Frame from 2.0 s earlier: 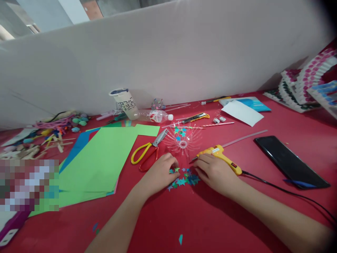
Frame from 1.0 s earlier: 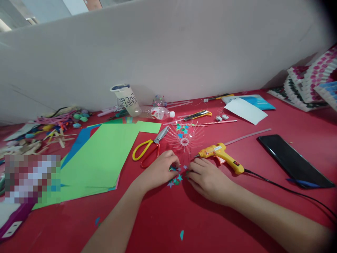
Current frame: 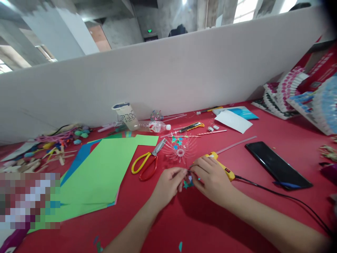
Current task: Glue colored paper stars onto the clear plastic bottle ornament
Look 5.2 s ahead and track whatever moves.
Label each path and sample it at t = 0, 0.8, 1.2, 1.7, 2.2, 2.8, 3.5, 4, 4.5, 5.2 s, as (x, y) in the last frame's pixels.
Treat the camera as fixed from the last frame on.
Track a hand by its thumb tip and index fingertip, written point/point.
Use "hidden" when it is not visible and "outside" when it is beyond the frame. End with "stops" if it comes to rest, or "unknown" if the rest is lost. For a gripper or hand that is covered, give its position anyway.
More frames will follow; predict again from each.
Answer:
yellow hot glue gun: (214, 157) (210, 160) (219, 149) (216, 164) (212, 168) stops
teal paper star: (188, 174) (182, 170) (176, 165) stops
left hand: (187, 169)/(188, 183) (181, 170)/(181, 177) (175, 166)/(176, 171) (176, 167)/(178, 172) stops
right hand: (193, 173)/(193, 176) (215, 166)/(218, 165) (219, 164)/(219, 164) (205, 171)/(204, 178) (202, 174)/(209, 183) (202, 175)/(214, 187) (202, 175)/(213, 184) (202, 175)/(213, 186) stops

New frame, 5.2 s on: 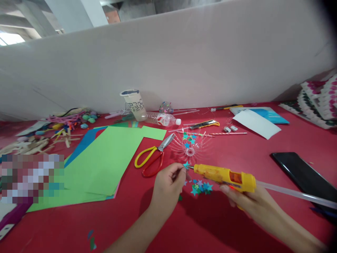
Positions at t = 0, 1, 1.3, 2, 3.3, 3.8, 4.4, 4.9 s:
yellow hot glue gun: (231, 177) (241, 161) (233, 161) hidden hidden (224, 137) stops
teal paper star: (186, 165) (190, 168) (192, 170) (195, 162) (193, 146) (199, 145) (195, 150) (194, 150)
left hand: (185, 170)/(189, 177) (189, 170)/(192, 178) (191, 170)/(195, 179) (194, 164)/(197, 173) (185, 148)/(186, 149) (190, 152)/(192, 151) stops
right hand: (220, 186)/(235, 203) (240, 171)/(248, 182) (234, 166)/(246, 175) unknown

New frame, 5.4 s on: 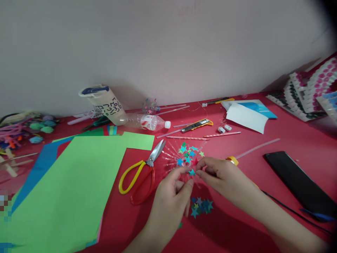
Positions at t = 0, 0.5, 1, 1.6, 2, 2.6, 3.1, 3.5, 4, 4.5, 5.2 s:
clear plastic bottle ornament: (185, 164) (185, 164) (185, 165) (185, 164) (185, 164) (186, 160) (185, 159) (186, 159) (186, 158) stops
teal paper star: (192, 172) (192, 173) (191, 174) (191, 172) (192, 174) (191, 174) (191, 174) (190, 174) (190, 174) (189, 171) (188, 166)
left hand: (191, 180)/(191, 170) (192, 179)/(191, 171) (191, 177)/(192, 176) (190, 175)/(192, 177) (190, 177)/(193, 179) (188, 178)/(189, 172) (189, 178)/(192, 177) (188, 177)/(191, 176) (188, 177)/(191, 178) (188, 178)/(189, 174) (189, 169)/(189, 171)
right hand: (200, 172)/(199, 176) (201, 173)/(198, 174) (200, 173)/(197, 175) (199, 173)/(194, 173) (200, 174)/(194, 174) (199, 173)/(195, 175) (200, 174)/(195, 176) (199, 174)/(193, 174) (199, 174)/(194, 176) (199, 174)/(196, 178) (204, 165)/(198, 162)

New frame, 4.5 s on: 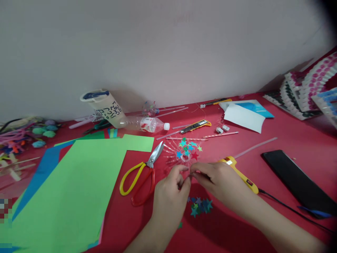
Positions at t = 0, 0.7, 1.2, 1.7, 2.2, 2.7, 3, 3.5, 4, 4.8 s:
clear plastic bottle ornament: (185, 157) (187, 157) (191, 159) (194, 158) (195, 161) (194, 161) (192, 159) (190, 158) (193, 163) (191, 166)
teal paper star: (188, 171) (187, 167) hidden hidden hidden hidden hidden hidden (195, 166) (193, 168)
left hand: (187, 178)/(188, 174) (188, 169)/(187, 171) (189, 159)/(186, 162) (192, 160)/(188, 161) (193, 160)/(187, 163) (193, 162)/(192, 166) (193, 167)/(194, 169) (187, 166)/(190, 163) (186, 160)/(183, 164) (169, 160)/(166, 163)
right hand: (197, 174)/(195, 178) (201, 165)/(196, 163) (203, 162)/(199, 160) (209, 160)/(205, 160) (210, 159)/(207, 159) (206, 164)/(201, 158) (197, 164)/(194, 161) (196, 163)/(194, 163) (201, 159)/(195, 156) (211, 158)/(204, 154)

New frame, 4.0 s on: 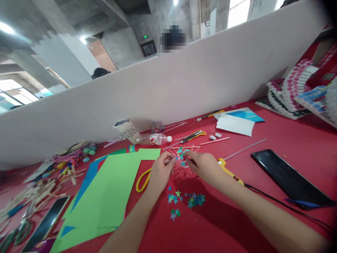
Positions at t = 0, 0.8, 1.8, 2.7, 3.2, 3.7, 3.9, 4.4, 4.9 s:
left hand: (176, 159)/(175, 162) (165, 160)/(164, 163) (171, 157)/(171, 148) (177, 160)/(178, 151) stops
right hand: (188, 159)/(186, 157) (194, 156)/(191, 155) (192, 156)/(191, 155) (195, 159)/(189, 159) (194, 160)/(187, 158) (194, 160)/(186, 157) (194, 160)/(186, 156) (193, 161)/(188, 160) (195, 159)/(190, 159)

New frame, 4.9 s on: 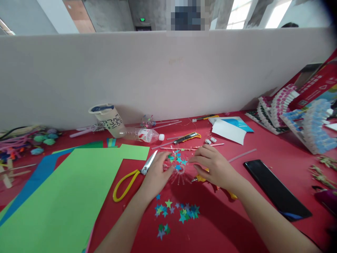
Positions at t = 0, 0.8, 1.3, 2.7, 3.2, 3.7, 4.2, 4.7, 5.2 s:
left hand: (172, 166)/(173, 153) (176, 168)/(175, 153) (185, 174)/(183, 155) (184, 172)/(182, 156) (184, 173)/(182, 157) (185, 173)/(183, 157) (186, 173)/(184, 157) (183, 175)/(182, 155) (181, 179)/(184, 158)
right hand: (196, 166)/(190, 165) (203, 159)/(201, 162) (196, 163)/(194, 167) (196, 170)/(197, 169) (195, 169)/(198, 172) (196, 167)/(197, 170) (208, 163)/(203, 166) (208, 160)/(208, 166) (198, 165)/(194, 165)

